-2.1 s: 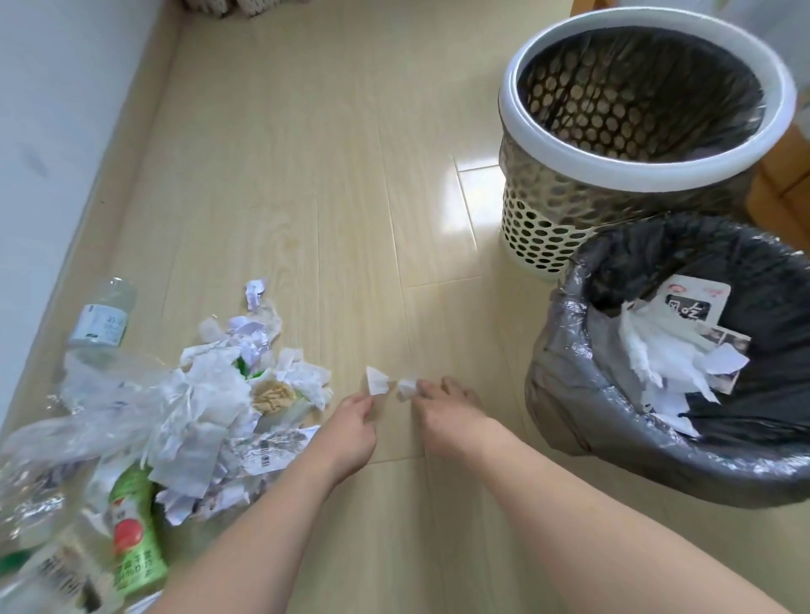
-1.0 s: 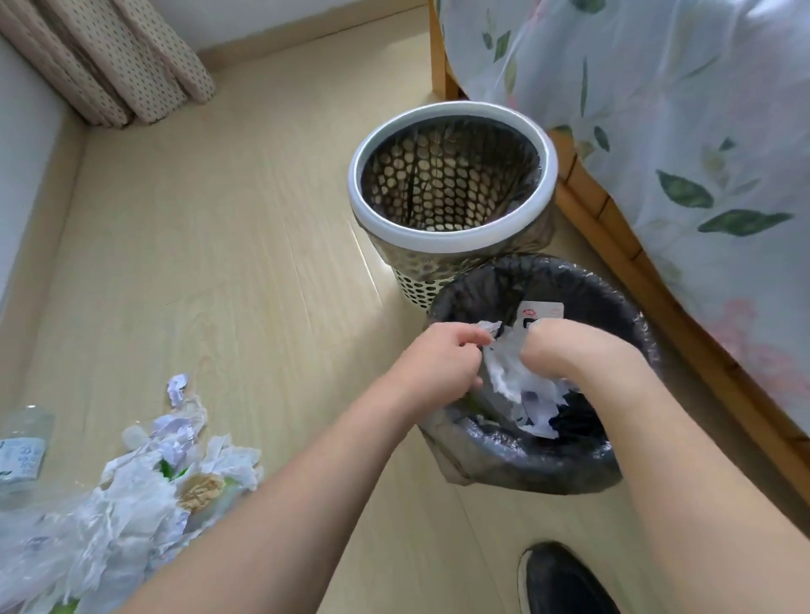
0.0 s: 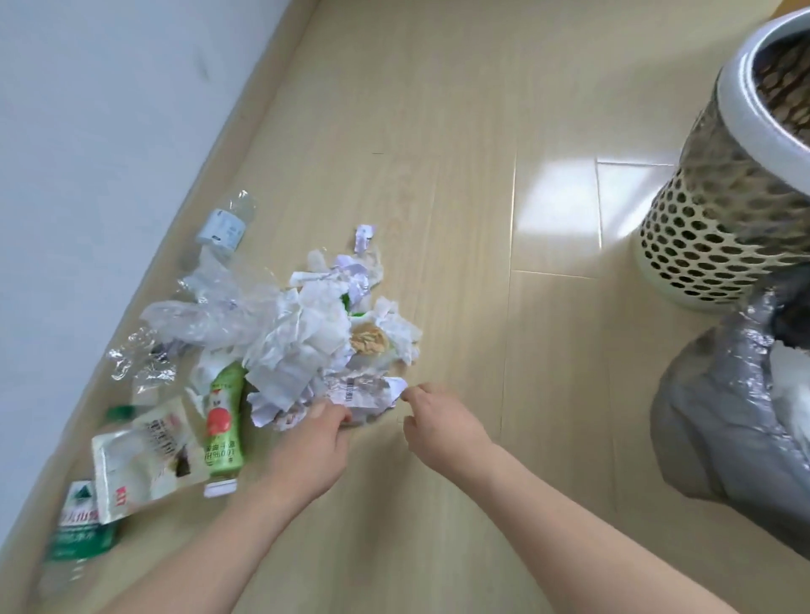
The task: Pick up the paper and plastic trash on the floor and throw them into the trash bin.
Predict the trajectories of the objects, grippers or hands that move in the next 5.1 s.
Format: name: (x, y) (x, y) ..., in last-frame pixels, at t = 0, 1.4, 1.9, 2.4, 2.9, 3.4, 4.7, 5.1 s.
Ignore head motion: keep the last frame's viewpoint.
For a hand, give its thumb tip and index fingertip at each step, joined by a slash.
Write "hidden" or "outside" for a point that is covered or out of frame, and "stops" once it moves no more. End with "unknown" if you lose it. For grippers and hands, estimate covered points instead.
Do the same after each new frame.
torn white printed paper: (358, 392) (454, 323) outside hidden hidden hidden hidden hidden
thin lavender paper scrap: (394, 387) (560, 301) outside hidden hidden hidden hidden hidden
crumpled white paper scrap: hidden hidden hidden hidden (380, 394) (372, 412) (562, 312) outside
small white tissue piece: hidden hidden hidden hidden (406, 343) (397, 356) (750, 365) hidden
left hand: (338, 429)/(349, 416) (430, 316)/(440, 302) outside (636, 287)/(672, 277) (370, 404)/(368, 383) (362, 412)/(362, 410) (579, 315)/(563, 339) outside
right hand: (418, 415)/(409, 400) (590, 326)/(616, 361) outside outside (440, 363)/(434, 348) (422, 367)/(419, 371) (770, 329)/(748, 335) outside

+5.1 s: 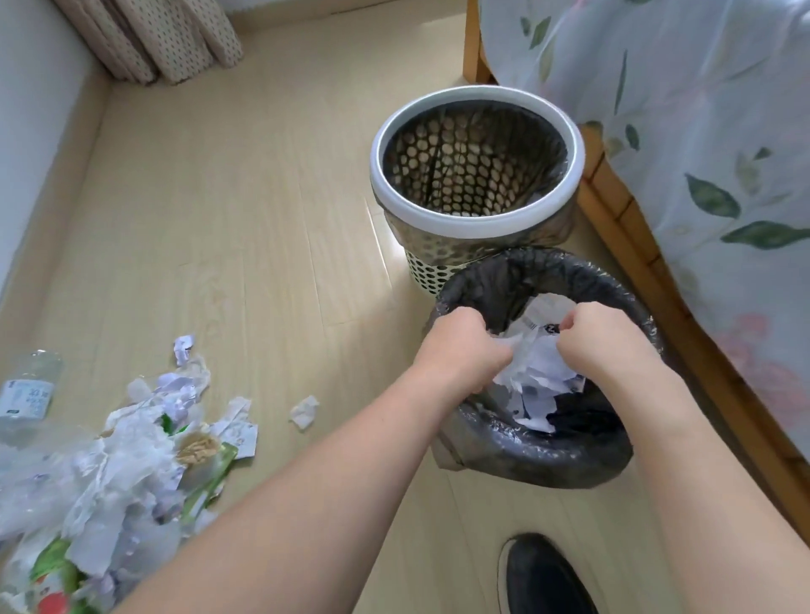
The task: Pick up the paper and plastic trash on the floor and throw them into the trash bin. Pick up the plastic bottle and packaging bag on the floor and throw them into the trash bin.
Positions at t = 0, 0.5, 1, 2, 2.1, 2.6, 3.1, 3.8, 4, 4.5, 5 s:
folded lavender paper scrap: (299, 495) (299, 495) (281, 487) (495, 351) (504, 350) hidden hidden hidden hidden hidden hidden
small crumpled tissue scrap: (304, 413) (304, 413) (295, 406) (553, 336) (562, 342) hidden hidden hidden hidden hidden hidden
left hand: (502, 348)/(495, 347) (292, 475)/(283, 452) (289, 498)/(287, 499) (489, 351)/(493, 345) (486, 358)/(500, 335) (204, 434)/(219, 425) outside outside outside outside outside
right hand: (577, 336)/(566, 332) (334, 397)/(309, 385) (314, 413)/(306, 404) (566, 338)/(551, 332) (582, 347)/(554, 327) (316, 385)/(310, 384) outside/(83, 613) outside outside outside outside/(5, 498)

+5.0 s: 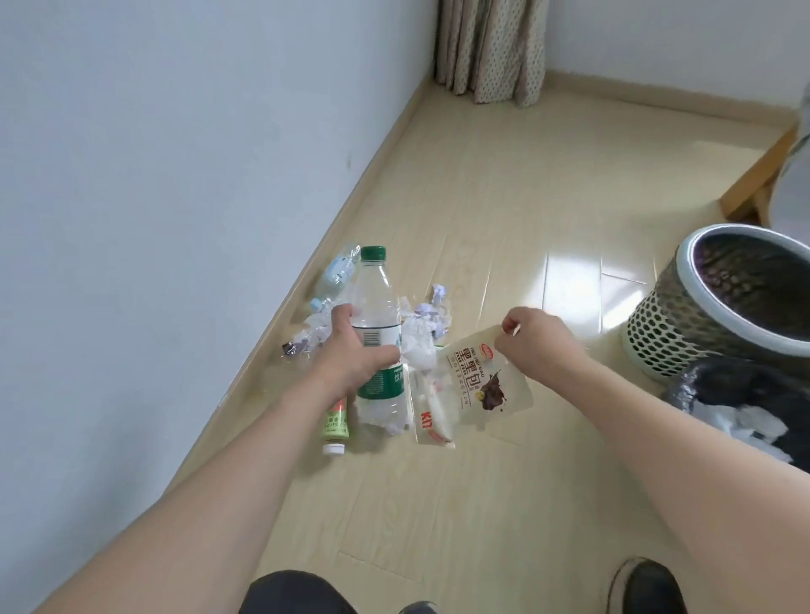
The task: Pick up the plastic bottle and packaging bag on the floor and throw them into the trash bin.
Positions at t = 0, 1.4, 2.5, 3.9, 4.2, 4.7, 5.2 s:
clear water bottle with green cap: (377, 342) (731, 437) outside (730, 307) stops
cream snack packaging bag: (471, 386) (760, 468) stops
large white tissue sheet: hidden hidden hidden hidden (406, 363) (408, 363) (377, 342)
left hand: (397, 351)/(362, 311) (718, 452)/(702, 415) outside (507, 289)/(504, 281) (397, 326)/(396, 317) (407, 375)/(403, 366) (382, 343)/(384, 345)
right hand: (504, 337)/(503, 336) (787, 463)/(778, 454) outside (587, 320)/(577, 301) (475, 346)/(467, 332) (451, 363)/(452, 355) (439, 355)/(437, 363)

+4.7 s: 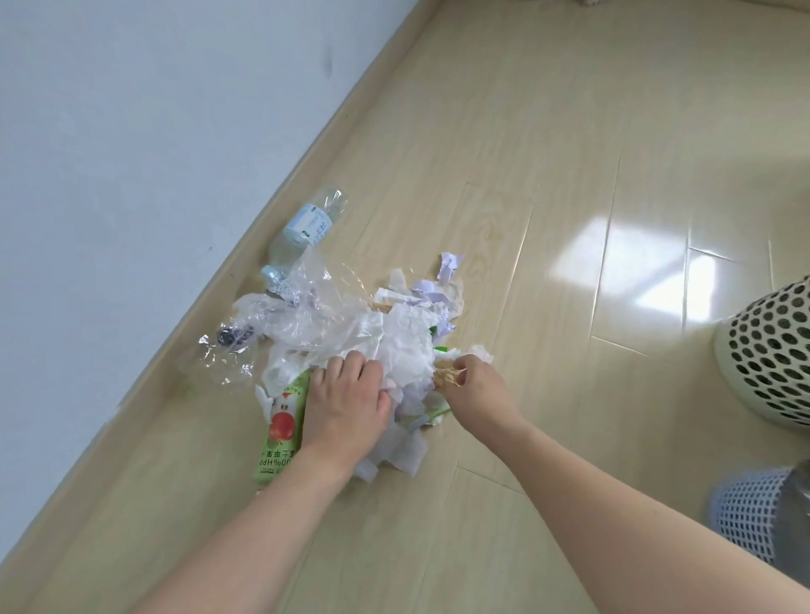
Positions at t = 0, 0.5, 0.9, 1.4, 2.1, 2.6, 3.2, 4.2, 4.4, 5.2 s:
large white tissue sheet: (377, 386) (313, 366) (289, 325) (294, 372) (353, 365) outside outside outside stops
torn white tissue piece: hidden (412, 376) (384, 375) (384, 374) (604, 420) outside outside outside hidden hidden
left hand: (378, 400)/(373, 387) (328, 361)/(330, 366) (253, 323)/(258, 323) (273, 330)/(272, 333) (296, 263)/(304, 278) outside outside (479, 432)/(489, 445) (308, 438)/(315, 451) (277, 444)/(268, 428)
right hand: (448, 383)/(451, 367) (430, 373)/(427, 381) (395, 383)/(396, 360) (401, 364)/(408, 389) (620, 355)/(606, 376) outside outside (678, 486)/(629, 419) (480, 466)/(463, 423) (360, 401)/(377, 401)

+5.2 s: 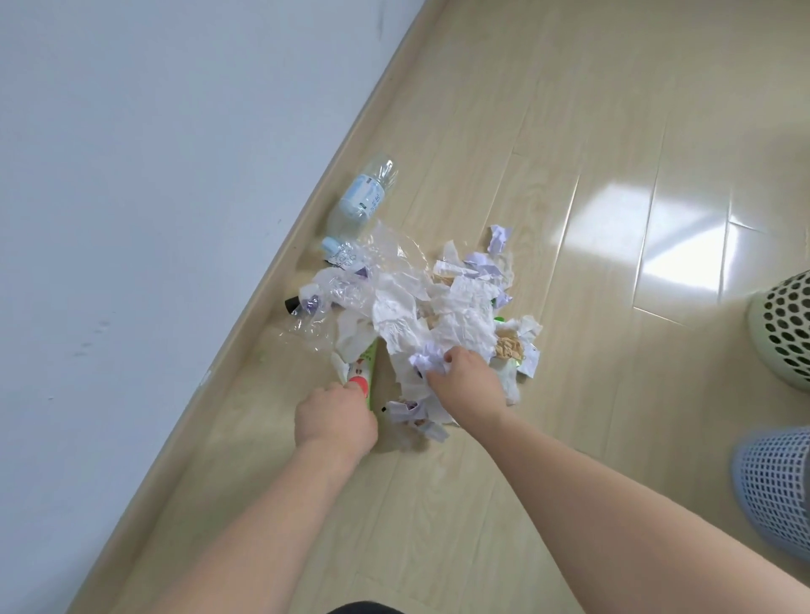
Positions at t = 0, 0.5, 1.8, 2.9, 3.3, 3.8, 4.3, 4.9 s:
crumpled lavender printed paper scrap: (405, 413) (415, 412) outside hidden hidden hidden hidden hidden
crumpled lavender paper scrap: (428, 361) (465, 363) outside outside stops
smooth white tissue sheet: (415, 380) (415, 380) (415, 380) (415, 380) (415, 380) (425, 384) (430, 388) (723, 365)
paper scrap with dark checkered print: hidden hidden hidden (429, 469) (429, 469) (420, 461) (442, 475) (806, 415)
left hand: (361, 404)/(348, 390) (401, 403)/(396, 400) outside (426, 411)/(432, 417) (410, 438)/(424, 427) (402, 407)/(404, 394) (406, 405)/(405, 399) (704, 281)/(707, 322)
right hand: (434, 367)/(446, 366) (480, 366)/(486, 372) outside (588, 439)/(562, 412) (462, 489)/(440, 455) (435, 481)/(427, 448) (476, 500)/(463, 472) outside

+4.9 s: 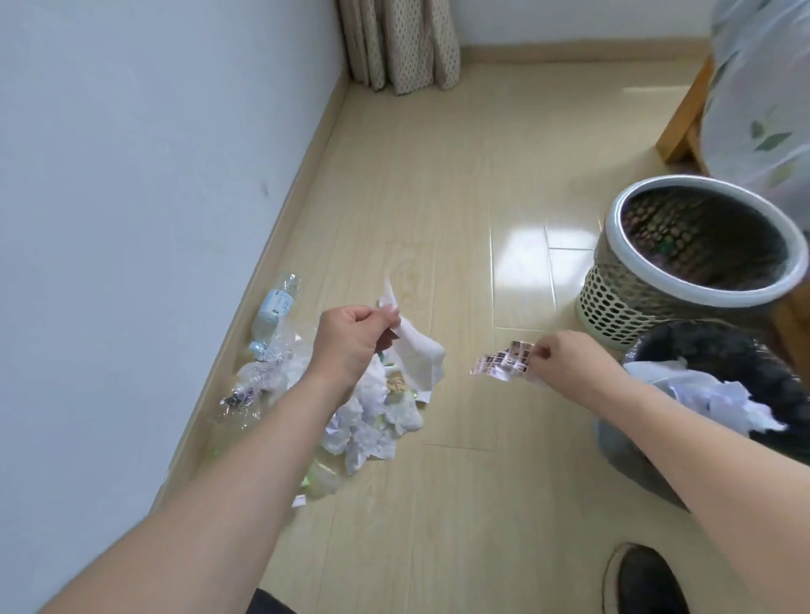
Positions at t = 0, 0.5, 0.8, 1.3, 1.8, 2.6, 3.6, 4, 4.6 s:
smooth white tissue sheet: (413, 347) (763, 388) (671, 412) (696, 419) (672, 412) stops
paper scrap with dark checkered print: (504, 362) (766, 395) (698, 405) (708, 399) (684, 404) (684, 404) (684, 404) (684, 404) hidden
green juice bottle with white cap: (298, 443) (298, 443) (298, 443) (298, 443) (298, 443) (302, 452) (295, 461) (315, 430) (564, 288)
left hand: (396, 308)/(402, 328) (768, 351)/(763, 367) (696, 406)/(678, 406) (678, 381)/(683, 386) (327, 362)/(332, 372) (313, 446)/(297, 463) (311, 463)/(294, 468) (322, 443)/(311, 439) (600, 279)/(545, 264)
right hand: (541, 357)/(543, 370) (780, 423)/(765, 417) (721, 433)/(713, 432) (740, 417)/(725, 411) (442, 377)/(431, 364) (347, 465)/(339, 461) (390, 430)/(392, 428) (438, 400)/(433, 391) (739, 362)/(726, 348)

